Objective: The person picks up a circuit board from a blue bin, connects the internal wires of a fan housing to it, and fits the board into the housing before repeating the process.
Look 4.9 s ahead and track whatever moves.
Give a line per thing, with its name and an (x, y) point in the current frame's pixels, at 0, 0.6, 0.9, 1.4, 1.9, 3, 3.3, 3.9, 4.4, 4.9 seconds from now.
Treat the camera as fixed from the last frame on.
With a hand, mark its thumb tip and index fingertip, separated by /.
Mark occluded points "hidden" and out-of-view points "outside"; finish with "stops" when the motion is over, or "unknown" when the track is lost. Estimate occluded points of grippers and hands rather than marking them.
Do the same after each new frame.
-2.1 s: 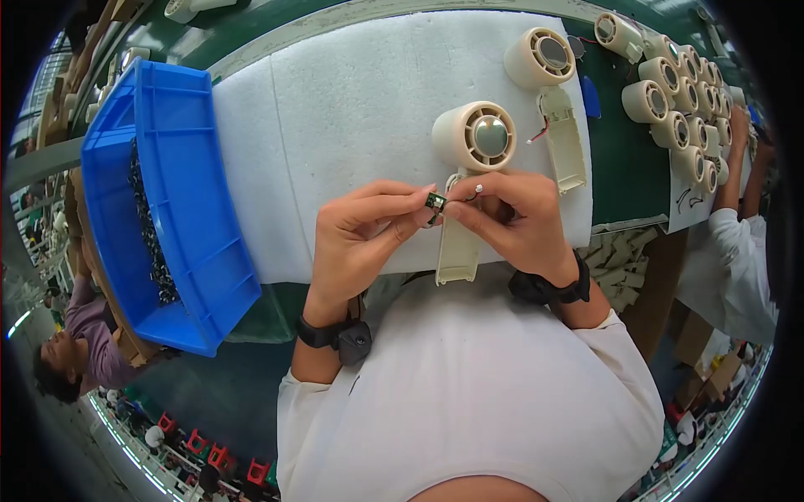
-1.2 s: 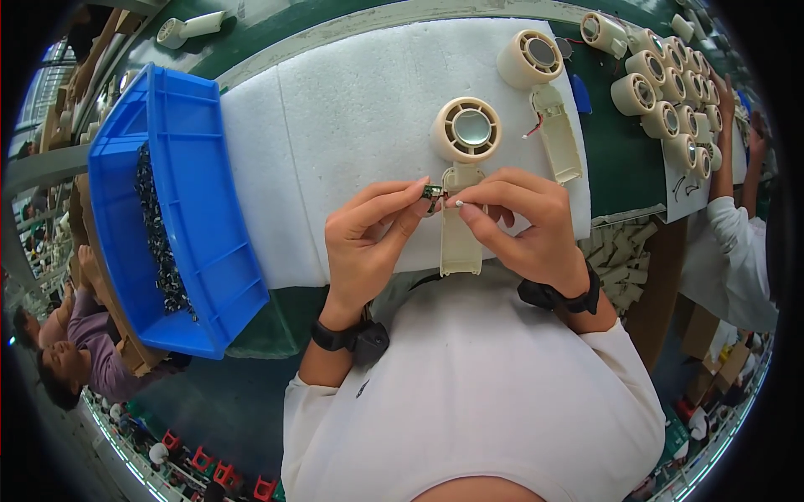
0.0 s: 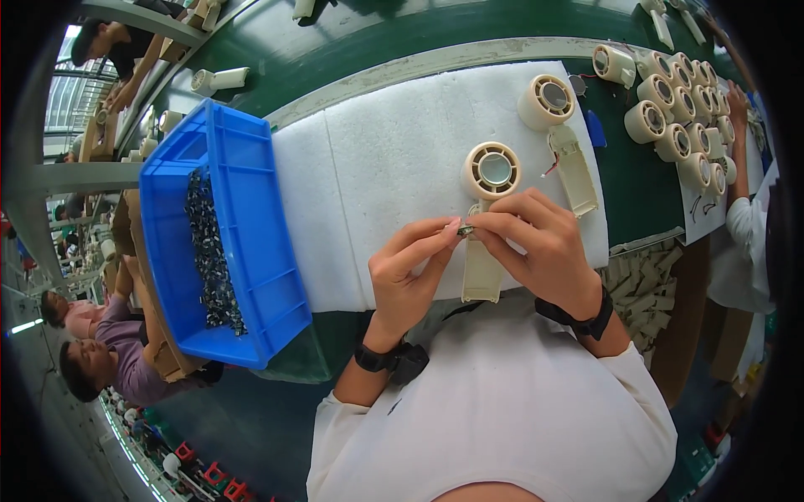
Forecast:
cream fan housing: (487, 198) (487, 198) (487, 198) (487, 198) (358, 17) (264, 52) stops
small green circuit board: (464, 231) (468, 224) (465, 221) (436, 240) hidden hidden hidden hidden hidden hidden
cream fan housing: hidden hidden hidden hidden hidden (220, 65) (330, 57) (476, 182) (469, 175) (469, 175)
small green circuit board: hidden hidden hidden hidden hidden hidden hidden hidden (380, 310) (408, 239)
left hand: (451, 242)/(458, 223) (453, 242)/(461, 223) (452, 240)/(459, 218) (285, 334)/(258, 304) (229, 296)/(216, 265) (245, 312)/(240, 291) (244, 311)/(239, 288) (225, 305)/(223, 295) (373, 309)/(367, 285) (404, 250)/(410, 216)
right hand: (484, 232)/(476, 219) (479, 231)/(474, 221) (472, 229)/(469, 217) (467, 204)/(447, 161) outside (225, 54)/(219, 61) (367, 55)/(337, 52) (479, 244)/(455, 202) (455, 227)/(438, 206) (458, 226)/(442, 210)

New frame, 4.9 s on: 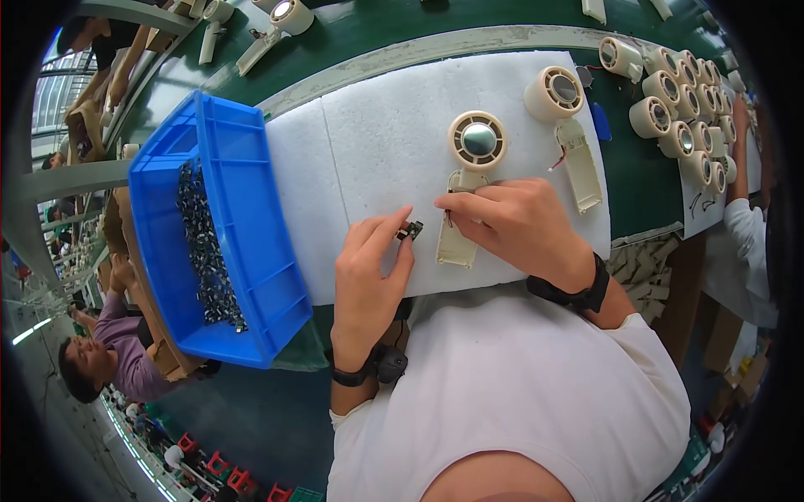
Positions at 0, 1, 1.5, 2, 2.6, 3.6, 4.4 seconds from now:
small green circuit board: (410, 231) (420, 207) (442, 200) (461, 221) (422, 191) (444, 208) (444, 216)
left hand: (406, 241)/(411, 207) (429, 226)/(425, 199) (444, 212)/(439, 180) (463, 236)/(466, 208) (427, 206)/(422, 174) (436, 222)/(440, 190) (435, 231)/(441, 208)
right hand: (460, 218)/(444, 202) (458, 200)/(448, 187) (464, 205)/(454, 190) (467, 213)/(449, 195) (463, 204)/(453, 195) (463, 212)/(460, 201) (461, 223)/(458, 208)

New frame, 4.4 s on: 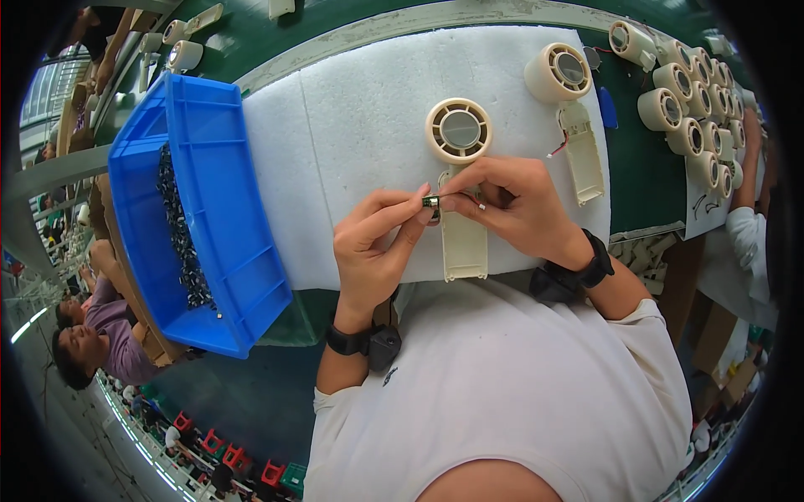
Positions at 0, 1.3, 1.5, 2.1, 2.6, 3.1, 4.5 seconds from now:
small green circuit board: (431, 202) (429, 201) (434, 204) (437, 203) (423, 193) (399, 185) hidden
left hand: (420, 218)/(428, 194) (422, 216)/(426, 185) (426, 219)/(428, 187) (421, 219)/(431, 192) (409, 213)/(413, 187) (421, 203)/(388, 151) outside
right hand: (449, 210)/(446, 194) (463, 228)/(453, 221) (463, 213)/(461, 202) (456, 207)/(457, 197) (435, 201)/(452, 197) (431, 193)/(445, 184) (473, 195)/(477, 190)

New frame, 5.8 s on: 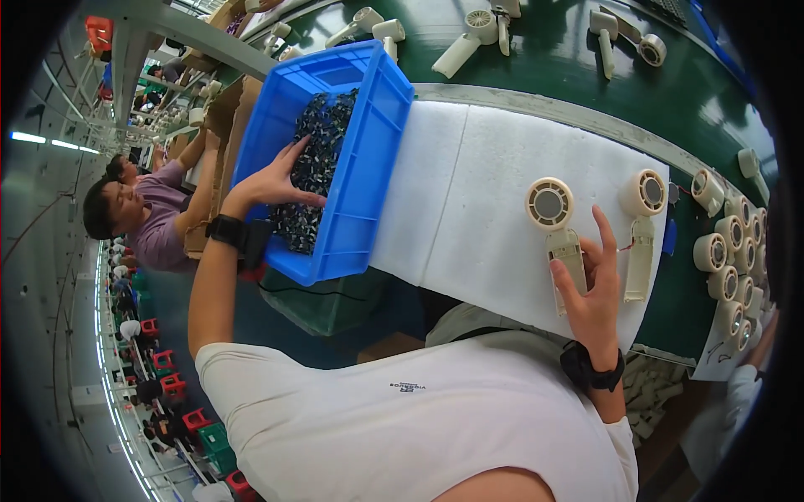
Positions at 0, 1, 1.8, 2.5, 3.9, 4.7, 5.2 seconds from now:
cream fan housing: (558, 233) (581, 227) stops
left hand: (317, 201)/(306, 141) (335, 228)/(344, 167) (335, 201)/(333, 157) (330, 199)/(330, 161) (445, 193)/(484, 169) (510, 344)/(528, 337) (509, 392)/(538, 364)
right hand: (558, 266)/(593, 207) (554, 260)/(594, 207) (551, 255)/(588, 202) (555, 256)/(589, 202) (553, 264)/(589, 208) (548, 334)/(557, 302) (545, 340)/(556, 324)

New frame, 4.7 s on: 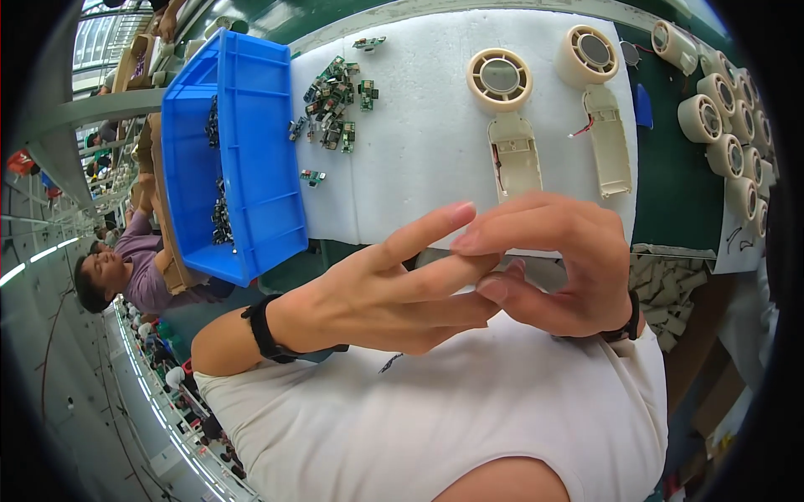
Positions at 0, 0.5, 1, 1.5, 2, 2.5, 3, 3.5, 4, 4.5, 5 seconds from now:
small green circuit board: (313, 177) (313, 177) (313, 177) (313, 177) (313, 177) (317, 176) (327, 169) (419, 117) (417, 104) (436, 109) (452, 115)
left hand: (464, 290)/(482, 277) (476, 348)/(498, 312) (478, 336)/(490, 306) (494, 338)/(493, 309) (453, 283)/(463, 255) (325, 179)/(308, 170) (322, 172)/(311, 159) (402, 119)/(391, 95) (408, 105)/(405, 85) (443, 137)/(452, 105) (451, 147)/(468, 121)
right hand: (492, 278)/(479, 239) (489, 287)/(486, 270) (494, 271)/(483, 278) (490, 271)/(503, 265) (500, 233)/(519, 222) (509, 185)/(496, 163) (491, 188)/(484, 167) (458, 153)/(462, 152) (460, 154)/(463, 145) (492, 159)/(491, 145) (487, 152)/(488, 140)

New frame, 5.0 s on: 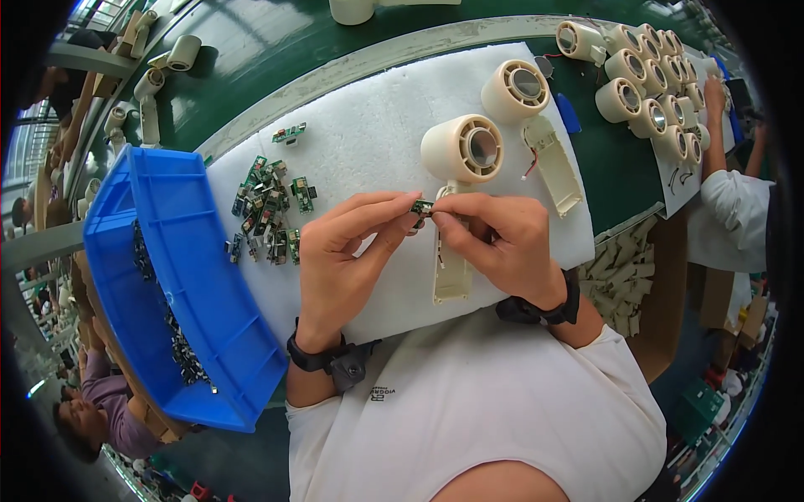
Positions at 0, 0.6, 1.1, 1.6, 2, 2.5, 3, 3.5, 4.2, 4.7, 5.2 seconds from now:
small green circuit board: (422, 210) (428, 218) (429, 216) (408, 203) (420, 205) (409, 204) (424, 200) (432, 207) (450, 221) (441, 206) (437, 222)
left hand: (403, 226)/(414, 194) (411, 241)/(426, 208) (413, 236)/(432, 207) (408, 216)/(419, 183) (426, 222)/(434, 193) (417, 215)/(423, 186) (407, 214)/(421, 184) (410, 218)/(427, 191) (430, 229)/(443, 202) (431, 226)/(435, 193) (416, 232)/(419, 195)
right hand: (441, 219)/(439, 206) (445, 228)/(442, 214) (446, 226)/(444, 207) (452, 246)/(431, 239) (440, 236)/(424, 222) (456, 212)/(446, 199) (450, 206)/(460, 181) (454, 208)/(469, 190) (458, 216)/(489, 218) (453, 199)/(484, 208) (453, 219)/(457, 190)

